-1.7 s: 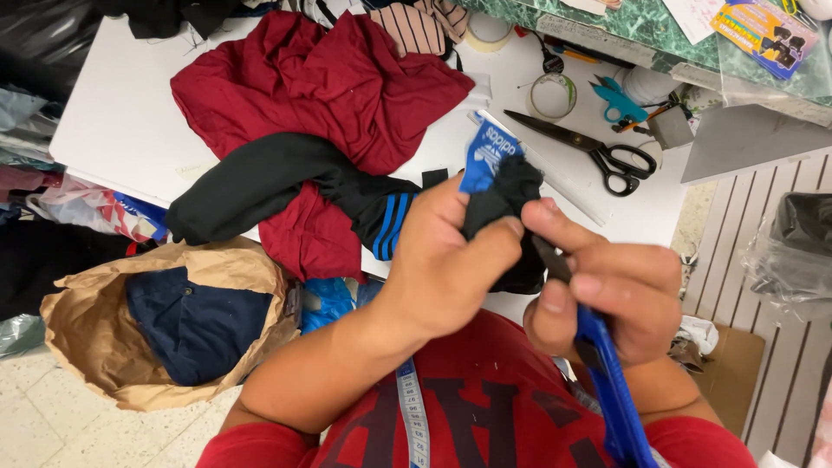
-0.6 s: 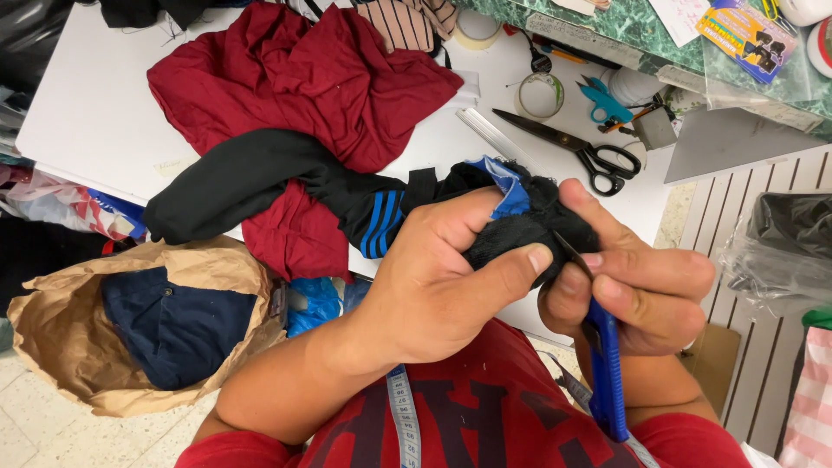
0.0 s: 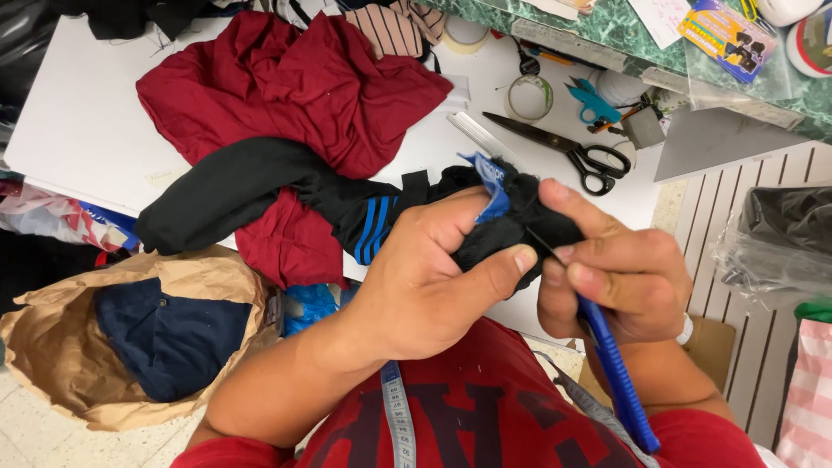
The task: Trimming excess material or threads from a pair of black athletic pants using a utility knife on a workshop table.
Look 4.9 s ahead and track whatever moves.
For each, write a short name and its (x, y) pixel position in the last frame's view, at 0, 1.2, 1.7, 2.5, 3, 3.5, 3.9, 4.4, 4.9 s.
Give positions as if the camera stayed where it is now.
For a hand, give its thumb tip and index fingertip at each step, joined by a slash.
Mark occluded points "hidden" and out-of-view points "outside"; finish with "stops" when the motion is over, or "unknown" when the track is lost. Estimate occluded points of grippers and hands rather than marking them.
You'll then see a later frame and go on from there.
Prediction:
blue utility knife: (606, 348) (614, 256) (638, 254) (603, 261) (578, 352) (599, 352) (607, 346) (595, 341) (660, 355)
blue Adidas label: (490, 186) (472, 190) (464, 197) (445, 169) (433, 153) (459, 168) (458, 167) (456, 171) (449, 174)
left hand: (527, 249)/(489, 264) (484, 237)/(459, 245) (466, 236)/(483, 224) (457, 223)/(477, 182) (469, 201)/(450, 220) (494, 219)/(489, 230) (498, 218)/(480, 237) (496, 226)/(483, 243) (480, 233)/(445, 244)
right hand: (558, 266)/(575, 272) (496, 234)/(523, 207) (499, 221)/(541, 204) (484, 194)/(523, 177) (522, 270)/(550, 255) (559, 283)/(610, 278) (568, 279)/(604, 279) (550, 267)/(577, 268) (619, 279)/(632, 266)

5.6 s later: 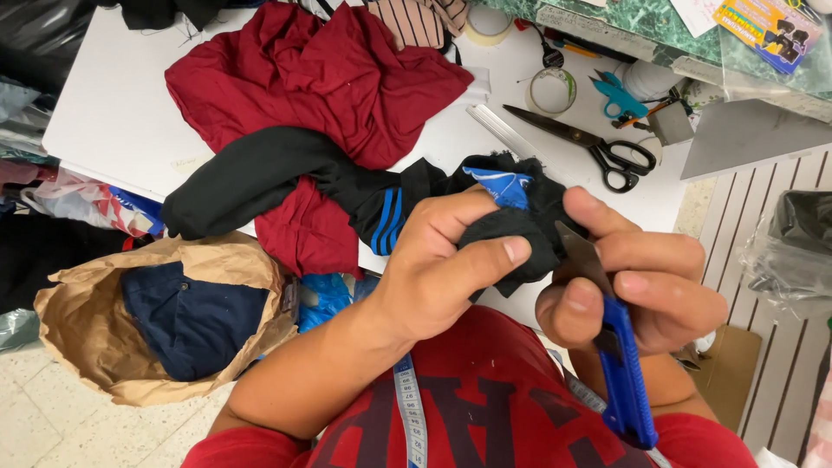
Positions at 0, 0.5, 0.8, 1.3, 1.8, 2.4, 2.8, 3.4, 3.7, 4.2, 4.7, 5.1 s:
black athletic pants with blue stripes: (369, 200) (371, 201) (368, 203) (373, 205) (376, 204) (390, 199) (381, 201) (371, 218) (364, 218) (347, 193) (332, 189) (324, 177)
blue utility knife: (618, 344) (617, 350) (615, 351) (645, 390) (618, 372) (666, 384) (634, 284) (612, 309) (602, 305) (564, 290) (549, 276) (515, 269)
blue Adidas label: (502, 187) (516, 200) (519, 202) (533, 222) (535, 222) (544, 229) (486, 209) (474, 232) (438, 274) (402, 219) (444, 172) (431, 161)
black fabric band: hidden hidden hidden hidden hidden hidden hidden hidden hidden (438, 225) (428, 205) (399, 178)
left hand: (521, 241)/(498, 265) (538, 262)/(494, 281) (542, 265)/(503, 285) (550, 296)/(501, 306) (558, 299)/(515, 311) (561, 305)/(512, 313) (487, 263)/(466, 265) (462, 281)/(475, 247) (467, 287)/(476, 254) (399, 238)/(397, 230) (403, 229)/(419, 251) (412, 211)/(428, 205)
right hand: (599, 288)/(639, 283) (581, 290)/(619, 292) (585, 292)/(610, 287) (631, 351)/(654, 340) (610, 323)/(632, 320) (650, 343)/(672, 330) (517, 239)/(552, 225) (483, 266)/(520, 251) (488, 265)/(530, 235) (464, 235)/(487, 229) (469, 204)/(502, 203) (442, 189)/(482, 186)

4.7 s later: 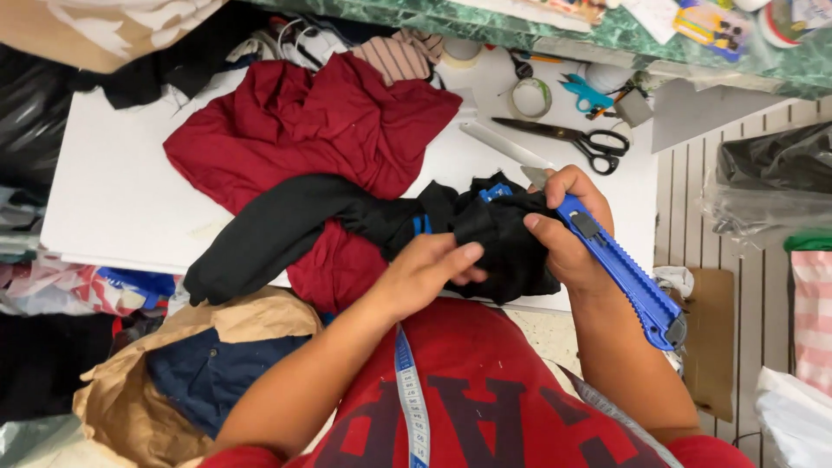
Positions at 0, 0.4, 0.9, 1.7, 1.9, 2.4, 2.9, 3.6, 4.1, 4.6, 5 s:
black athletic pants with blue stripes: (397, 226) (389, 218) (441, 216) (554, 211) (550, 215) (527, 219) (508, 205) (526, 183) (463, 198) (511, 194) (501, 205)
blue utility knife: (614, 263) (594, 263) (765, 345) (798, 301) (782, 295) (761, 311) (672, 263) (805, 245) (649, 297) (738, 324) (702, 278)
blue Adidas label: (495, 192) (484, 185) hidden hidden hidden hidden hidden hidden hidden (592, 211) (610, 216)
black fabric band: (487, 224) (458, 205) (508, 191) (674, 175) (680, 173) (645, 178) (576, 173) (473, 246) (408, 278) (547, 208) (571, 222)
left hand: (475, 249)/(483, 265) (469, 232)/(481, 223) (551, 208)/(541, 232) (743, 202)/(700, 251) (759, 200)/(740, 235) (722, 212)/(722, 228) (609, 210)/(621, 177) (327, 218)/(344, 220) (527, 259)/(532, 283) (554, 225)/(576, 221) (574, 233)/(573, 241)
right hand: (525, 215)/(555, 209) (507, 208)/(547, 199) (692, 289)/(645, 255) (729, 244)/(769, 235) (707, 235)/(753, 225) (695, 243)/(728, 235) (616, 207)/(622, 174) (754, 141)/(734, 151) (568, 229)/(593, 238) (663, 263)/(676, 251) (592, 235)/(636, 213)

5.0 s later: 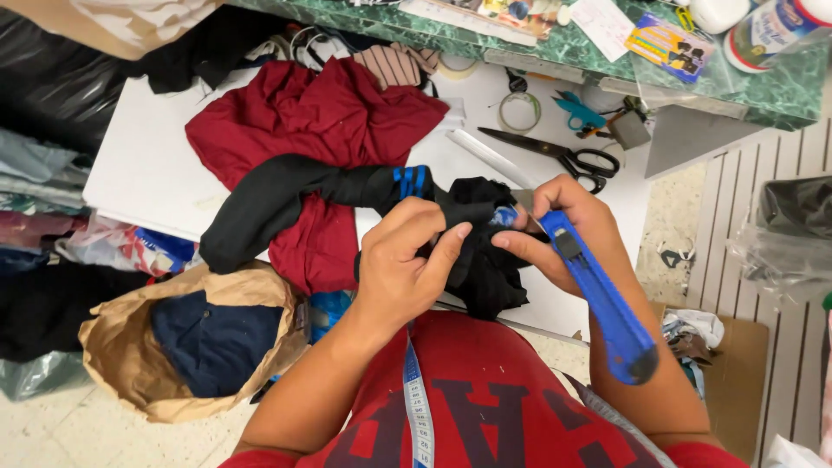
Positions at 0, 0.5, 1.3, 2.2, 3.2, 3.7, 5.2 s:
black athletic pants with blue stripes: (403, 195) (419, 199) (382, 179) (375, 193) (377, 199) stops
blue utility knife: (593, 289) (615, 294) (601, 249) (594, 266) (539, 341) (547, 345) (554, 348)
blue Adidas label: (504, 217) (484, 248) hidden hidden (441, 241) (449, 241) (432, 255)
black fabric band: (468, 218) (485, 266) (439, 224) (429, 241) (465, 246) (477, 248) (452, 273)
left hand: (456, 226)/(459, 234) (494, 277)/(490, 232) (455, 228)/(446, 238) (442, 250)/(447, 251) (483, 258)/(482, 252) (489, 259)/(484, 258) (465, 285)/(447, 282)
right hand: (498, 236)/(540, 219) (512, 241)/(550, 236) (481, 242)/(514, 191) (472, 228)/(509, 218) (516, 278)/(550, 283) (531, 288)/(548, 288) (520, 292)/(526, 288)

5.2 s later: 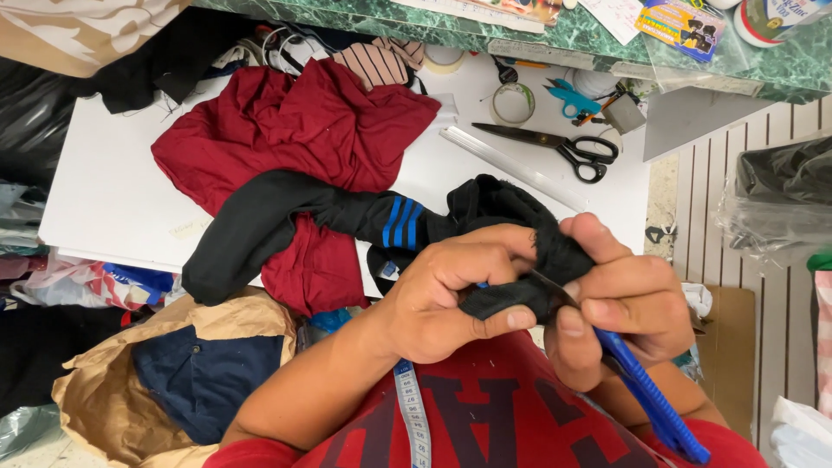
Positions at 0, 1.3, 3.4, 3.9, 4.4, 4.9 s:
black athletic pants with blue stripes: (406, 224) (411, 278) (698, 193) (473, 239) (486, 253) (486, 253)
blue utility knife: (634, 377) (521, 277) hidden (574, 282) (522, 193) (513, 207)
blue Adidas label: (482, 283) (408, 197) (183, 121) (353, 207) (388, 251) (304, 181)
black fabric band: (504, 300) hidden (237, 144) (391, 152) (360, 152) (366, 156)
left hand: (528, 316)/(501, 312) (447, 191)/(421, 186) (199, 140)/(182, 117) (340, 205)/(361, 185) (392, 253)/(411, 233) (303, 192)/(328, 155)
right hand: (582, 314)/(591, 309) (450, 233)/(477, 216) (775, 222)/(769, 197) (504, 243)/(526, 237) (509, 183)/(519, 172) (507, 185)/(521, 177)

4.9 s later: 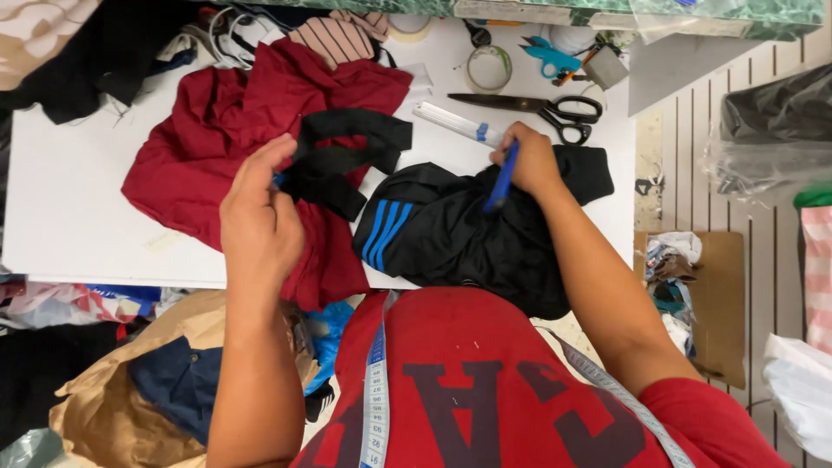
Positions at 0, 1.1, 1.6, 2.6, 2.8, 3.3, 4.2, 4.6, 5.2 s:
blue utility knife: (502, 177) (488, 123) (488, 123) (488, 123) (488, 123) (488, 123) (488, 123) (488, 123) (485, 94)
blue Adidas label: (277, 181) (368, 194) (410, 225) (329, 216) (345, 230) (441, 252) (436, 253) (419, 249) (470, 233)
black fabric band: (341, 146) (401, 163) (403, 151) (415, 149) (423, 157) (388, 127) (368, 203) (331, 37) (331, 37)
left hand: (278, 192)/(299, 149) (358, 173)/(346, 172) (437, 238)/(441, 206) (361, 224)/(362, 243) (355, 229)/(356, 241) (458, 250)/(435, 269) (451, 257)/(446, 247) (426, 257)/(435, 239) (474, 242)/(477, 221)
right hand: (493, 155)/(507, 145) (437, 228)/(437, 226) (445, 226)/(444, 227) (541, 205)/(545, 231) (572, 178)/(563, 197) (467, 101)/(466, 107) (385, 153)/(377, 161) (455, 130)/(455, 116) (477, 135)/(478, 121)

